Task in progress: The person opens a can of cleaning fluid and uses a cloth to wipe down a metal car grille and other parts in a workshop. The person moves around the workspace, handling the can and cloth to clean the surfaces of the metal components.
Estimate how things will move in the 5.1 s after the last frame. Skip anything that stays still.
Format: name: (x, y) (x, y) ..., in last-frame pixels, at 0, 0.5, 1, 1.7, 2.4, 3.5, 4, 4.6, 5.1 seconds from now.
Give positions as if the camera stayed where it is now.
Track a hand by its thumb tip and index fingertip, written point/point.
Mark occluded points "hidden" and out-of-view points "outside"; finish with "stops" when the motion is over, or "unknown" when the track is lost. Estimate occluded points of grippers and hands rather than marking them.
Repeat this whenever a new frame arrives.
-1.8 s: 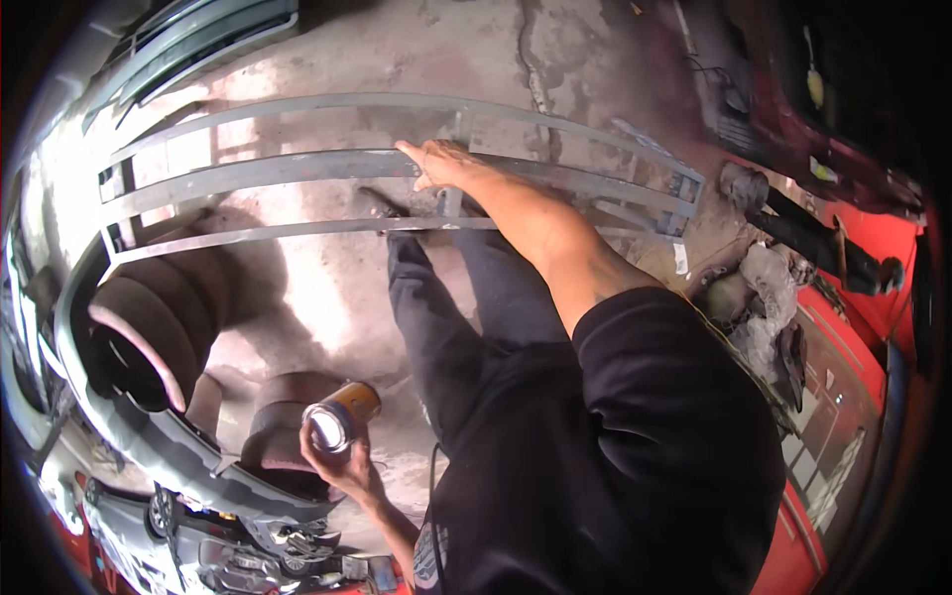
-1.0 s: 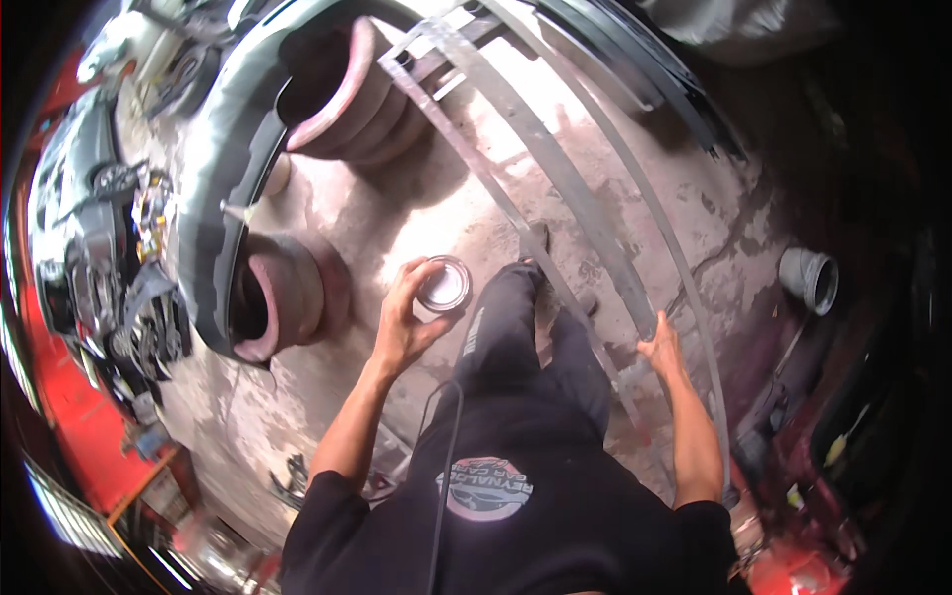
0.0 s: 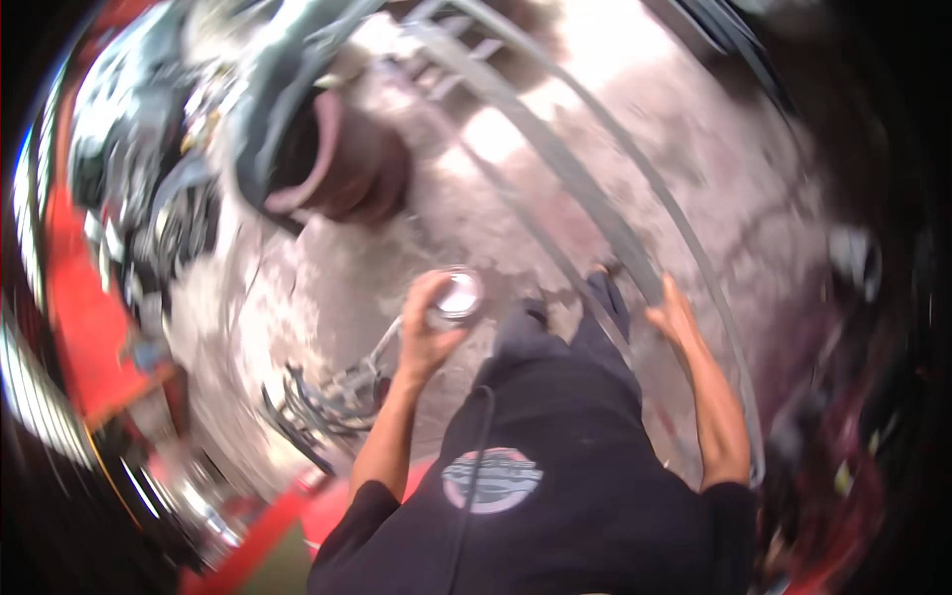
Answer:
long gray metal stand: (625, 250) (611, 255) (578, 309) (397, 354) (246, 286) (199, 312) (193, 329) (209, 348) (221, 363)
small yellow and blue can with silver lid: (455, 296) (407, 346) (406, 401) (366, 436) (293, 409) (222, 390) (216, 404) (210, 418) (206, 415)
left hand: (469, 323)/(449, 275) (426, 363)/(397, 334) (423, 409)/(397, 393) (380, 437)/(358, 431) (298, 406)/(287, 408) (225, 387)/(220, 391) (216, 400)/(214, 404) (212, 417)/(208, 418) (207, 416)/(205, 415)
right hand: (656, 310)/(669, 272) (655, 337)/(665, 300) (629, 384)/(641, 349) (446, 410)/(440, 382) (270, 310)/(265, 288) (202, 321)/(201, 309) (196, 336)/(195, 325) (210, 352)/(208, 344) (222, 366)/(220, 359)

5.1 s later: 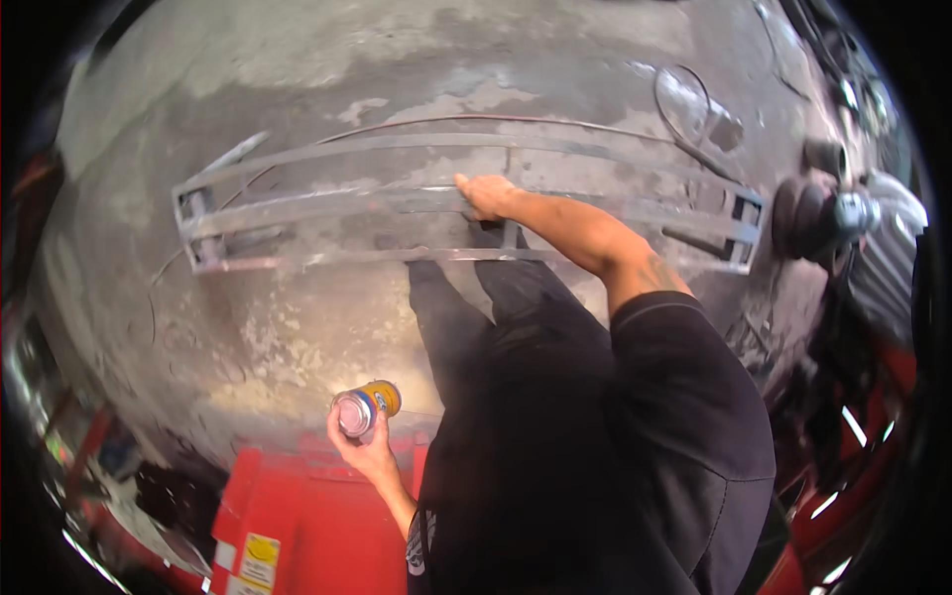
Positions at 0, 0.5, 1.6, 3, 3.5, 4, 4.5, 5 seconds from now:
long gray metal stand: (469, 201) (431, 206) (423, 214) (401, 180) (402, 187) (405, 183) (535, 133) (535, 133)
small yellow and blue can with silver lid: (366, 408) (284, 347) (267, 299) (291, 362) (289, 350) (279, 323) (315, 247) (527, 282)
left hand: (381, 413)/(337, 404) (297, 359)/(265, 335) (273, 314)/(249, 284) (309, 368)/(275, 353) (306, 359)/(270, 340) (296, 338)/(257, 318) (322, 266)/(297, 219) (520, 300)/(539, 245)
right hand: (477, 215)/(469, 185) (439, 210)/(426, 189) (426, 220)/(414, 207) (429, 183)/(417, 161) (426, 189)/(414, 167) (419, 186)/(407, 170) (457, 294)/(459, 270) (534, 346)/(530, 342)

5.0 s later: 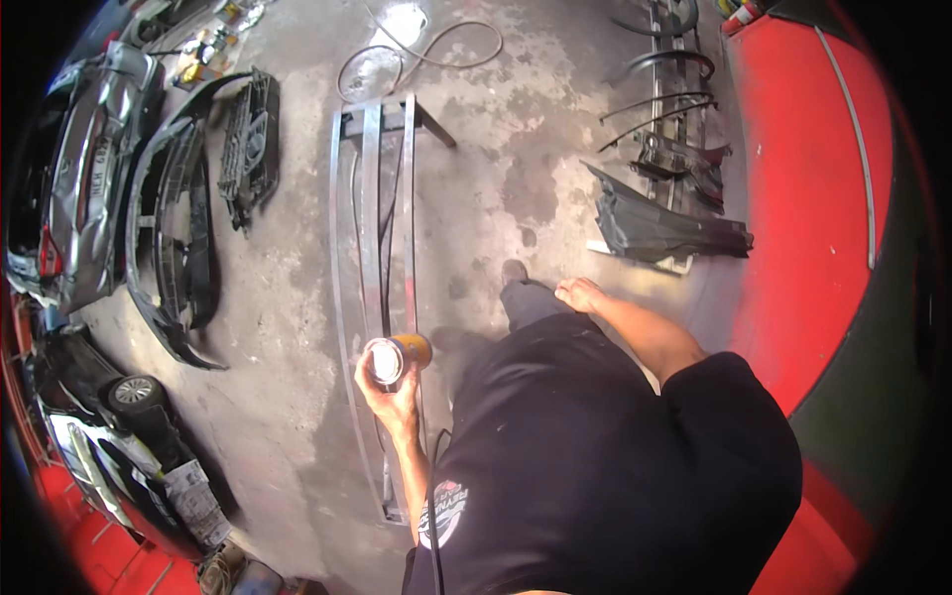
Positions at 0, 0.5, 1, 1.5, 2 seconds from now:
small yellow and blue can with silver lid: (397, 358) (416, 196) (389, 42) outside outside
left hand: (413, 364)/(367, 350) (434, 219)/(400, 183) (409, 53)/(381, 35) outside outside
right hand: (553, 290)/(556, 289) (561, 265)/(560, 270) (551, 97)/(552, 101) (535, 22)/(539, 29) outside

